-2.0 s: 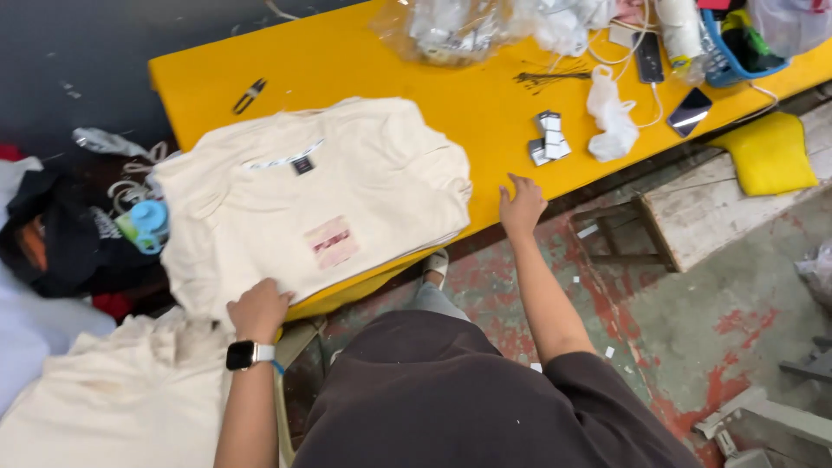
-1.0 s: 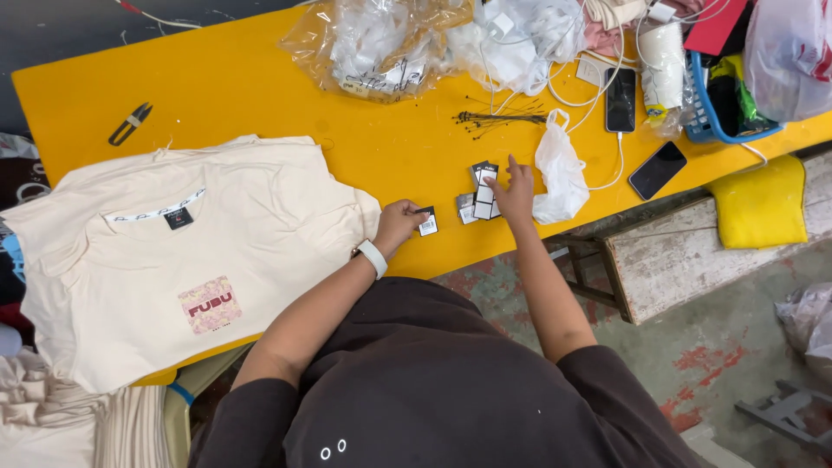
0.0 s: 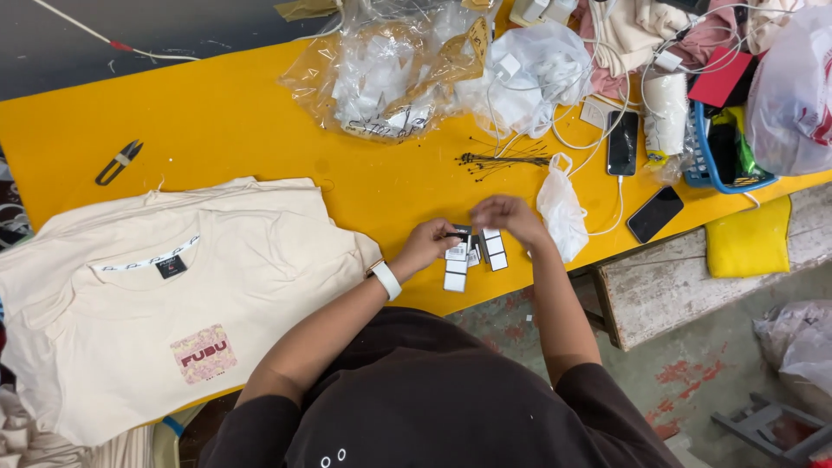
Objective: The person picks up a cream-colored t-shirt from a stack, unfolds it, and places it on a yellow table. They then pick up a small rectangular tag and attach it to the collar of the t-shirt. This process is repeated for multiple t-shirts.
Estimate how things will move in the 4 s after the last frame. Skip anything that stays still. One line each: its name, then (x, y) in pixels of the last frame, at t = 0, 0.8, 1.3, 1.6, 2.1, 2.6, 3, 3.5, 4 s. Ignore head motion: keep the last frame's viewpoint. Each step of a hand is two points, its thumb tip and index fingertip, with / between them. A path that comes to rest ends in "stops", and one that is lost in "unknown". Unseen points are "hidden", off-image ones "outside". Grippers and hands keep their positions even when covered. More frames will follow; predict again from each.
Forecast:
long black and white hang tag: (456, 264) (431, 279) (417, 292) (406, 303) (252, 352) (131, 400) (134, 374) (137, 350) (194, 339)
small barcode tag: (456, 243) (437, 264) (424, 277) (414, 287) (245, 334) (125, 377) (151, 356) (176, 337) (194, 322)
thin black tag string: hidden (537, 151) (476, 189) (426, 221) (298, 300) (95, 393) (121, 370) (160, 309) (186, 267)
left hand: (458, 243)/(456, 237) (437, 261)/(439, 247) (445, 266)/(457, 263) (410, 292)/(416, 278) (224, 347)/(213, 332) (89, 394)/(76, 384) (98, 383)/(91, 374) (180, 370)/(181, 368) (170, 293)/(170, 283)
right hand: (486, 218)/(480, 206) (542, 147)/(545, 146) (469, 254)/(463, 240) (418, 256)/(417, 244) (299, 295)/(295, 289) (95, 389)/(87, 394) (113, 366)/(105, 372) (199, 344)/(192, 341) (193, 263)/(185, 258)

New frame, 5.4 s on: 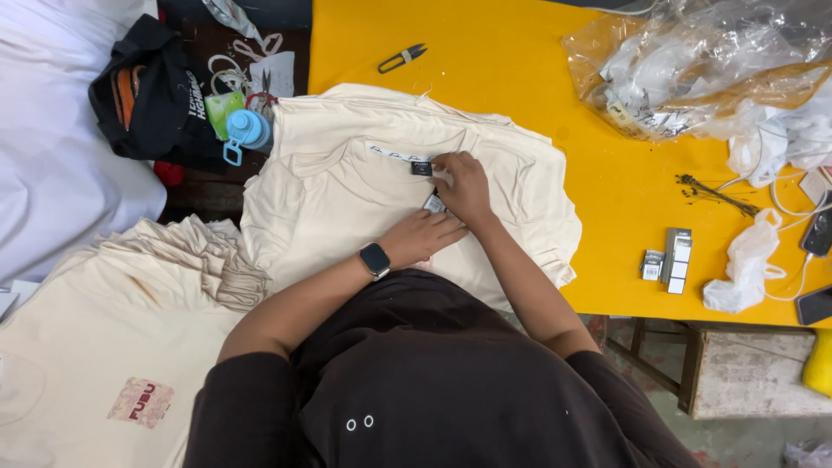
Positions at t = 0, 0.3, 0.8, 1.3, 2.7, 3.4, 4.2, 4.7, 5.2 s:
black thread snips: (402, 57) (402, 57) (402, 57) (402, 57) (405, 51) (411, 152) (410, 67) (409, 98) (440, 153)
thin black tag string: (435, 179) (430, 173) (420, 162) (415, 171) (405, 175) (406, 181) (406, 181) (406, 181) hidden
left hand: (443, 238)/(460, 231) (450, 230)/(464, 226) (418, 180)/(420, 176) (408, 175)/(409, 172) (413, 59)/(386, 40) (412, 158)/(410, 148) (400, 78)/(408, 56) (393, 108)/(405, 92) (430, 161)/(449, 156)
right hand: (434, 181)/(432, 161) (409, 170)/(413, 160) (416, 158)/(414, 151) (421, 166)/(419, 167) (422, 160)/(415, 148) (434, 149)/(434, 153) (509, 199)/(509, 185) (459, 155)/(460, 143) (457, 168)/(461, 161)

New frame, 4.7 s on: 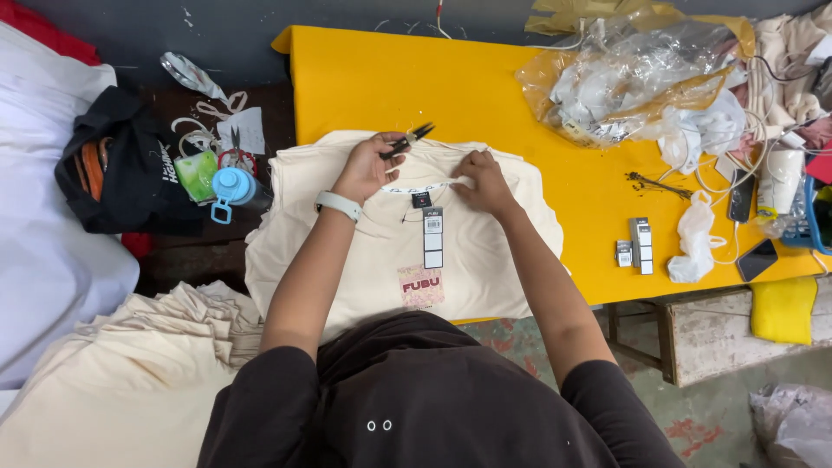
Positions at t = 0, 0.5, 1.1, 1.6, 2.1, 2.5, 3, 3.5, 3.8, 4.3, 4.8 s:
black thread snips: (407, 140) (441, 185) (439, 171) (436, 172) (443, 194) (436, 175) (452, 180) (454, 185) (442, 181) (449, 197) (448, 194)
left hand: (391, 151)/(400, 136) (431, 194)/(448, 188) (452, 182)/(450, 179) (446, 178)/(436, 167) (447, 202)/(443, 193) (449, 188)/(440, 177) (456, 190)/(453, 183) (457, 192)/(454, 185) (446, 188)/(441, 175) (450, 203)/(447, 196) (448, 200)/(446, 192)
right hand: (454, 185)/(453, 175) (458, 197)/(460, 190) (456, 199)/(459, 193) (459, 200)/(459, 195) stops

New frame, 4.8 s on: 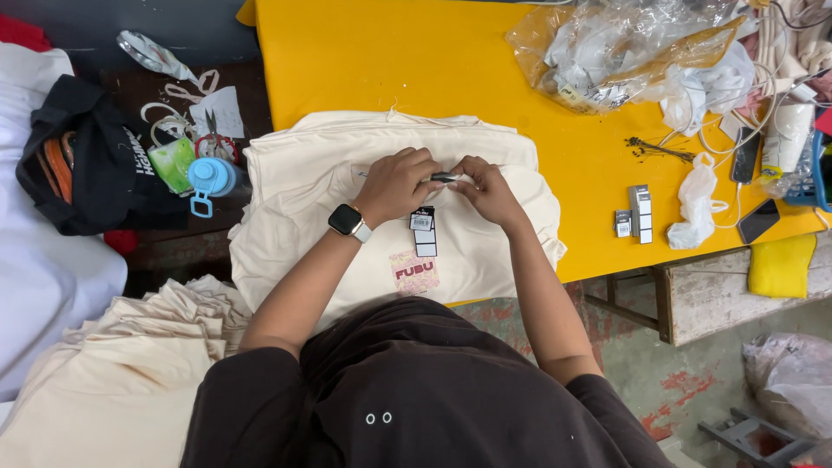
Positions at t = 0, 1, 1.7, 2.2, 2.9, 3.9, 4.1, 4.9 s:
cream FUBU t-shirt: (408, 237) (409, 216) (397, 166) (350, 235) (299, 322) outside (29, 418) (121, 379)
black thread snips: (441, 177) (362, 70) stops
long black and white hang tag: (424, 231) (424, 231) (446, 219) hidden hidden hidden hidden outside
small barcode tag: (421, 220) (421, 220) (450, 223) hidden hidden hidden hidden hidden
left hand: (441, 183)/(438, 174) (309, 189)/(312, 179) (284, 348)/(276, 356) outside outside outside outside (360, 364)/(351, 333)
right hand: (451, 185)/(451, 181) (567, 269)/(573, 271) (635, 237)/(642, 224) (671, 235)/(686, 186) (465, 335)/(450, 336) outside (229, 447)/outside (530, 301)/(545, 277)

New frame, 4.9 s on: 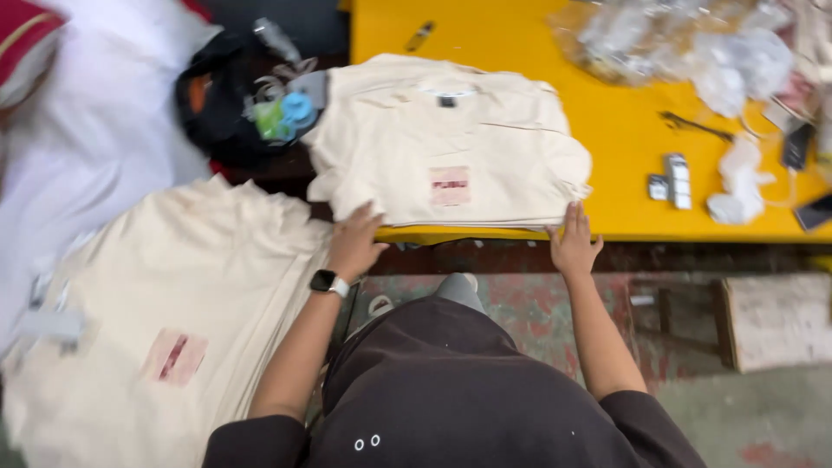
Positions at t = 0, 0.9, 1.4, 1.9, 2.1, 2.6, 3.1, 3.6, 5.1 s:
long black and white hang tag: (679, 181) (679, 181) (677, 173) (678, 189) (645, 193) (629, 186) (634, 182) (634, 147) (476, 175)
small barcode tag: hidden (675, 171) (633, 184) (633, 186) (656, 169) (646, 161) (646, 159) (646, 128) (476, 146)
thin black tag string: hidden hidden hidden hidden hidden hidden hidden (782, 84) (484, 133)
left hand: (385, 246)/(381, 219) (630, 195)/(622, 195) (643, 180)/(631, 182) (638, 177)/(633, 180) (661, 163)/(656, 166) (652, 152)/(647, 145) (653, 149)/(647, 140) (655, 119)/(653, 109) (477, 140)/(477, 131)
right hand: (549, 225)/(565, 208) (671, 183)/(672, 184) (695, 155)/(712, 149) (695, 156)/(701, 154) (677, 149)/(675, 149) (723, 116)/(730, 118) (745, 106)/(745, 110) (801, 66)/(804, 61) (484, 130)/(484, 131)

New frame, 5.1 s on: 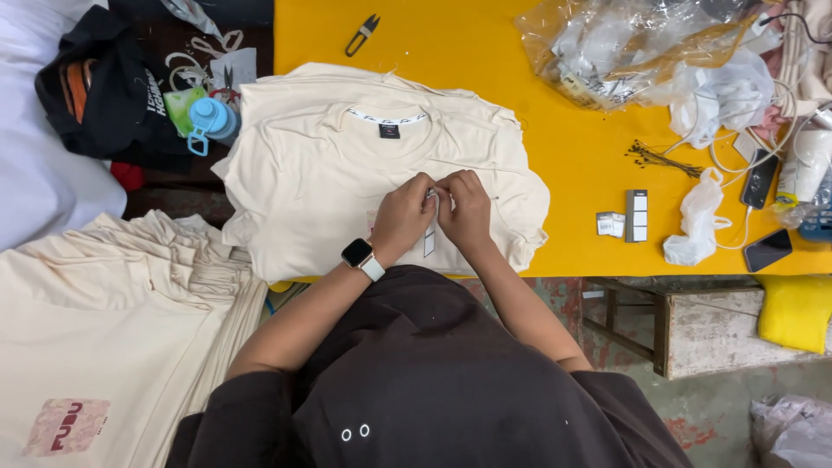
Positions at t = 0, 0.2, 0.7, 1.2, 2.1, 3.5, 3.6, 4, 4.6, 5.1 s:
long black and white hang tag: (429, 231) (421, 221) (401, 197) (406, 193) (410, 179) (381, 169) (381, 169) (381, 169) (381, 169) (390, 177)
small barcode tag: (430, 198) (423, 195) (406, 190) (417, 181) (414, 177) (382, 151) (382, 151) (382, 151) (382, 151) hidden
thin black tag string: (439, 190) (425, 179) (418, 143) (408, 132) (405, 142) (369, 127) (368, 128) (370, 129) stops
left hand: (430, 198)/(431, 186) (412, 187)/(415, 175) (400, 184)/(407, 174) (387, 130)/(386, 133) (424, 216)/(441, 205) (368, 132)/(368, 129) (369, 132)/(369, 130) (368, 134)/(368, 131) (370, 136)/(370, 134) (374, 142)/(374, 144)
right hand: (439, 185)/(439, 188) (421, 182)/(426, 160) (419, 135)/(417, 131) (412, 135)/(409, 118) (405, 145)/(401, 123) (375, 119)/(367, 121) (374, 120)/(366, 122) (380, 124)/(369, 125) (378, 127)/(370, 128) (366, 132)/(355, 121)

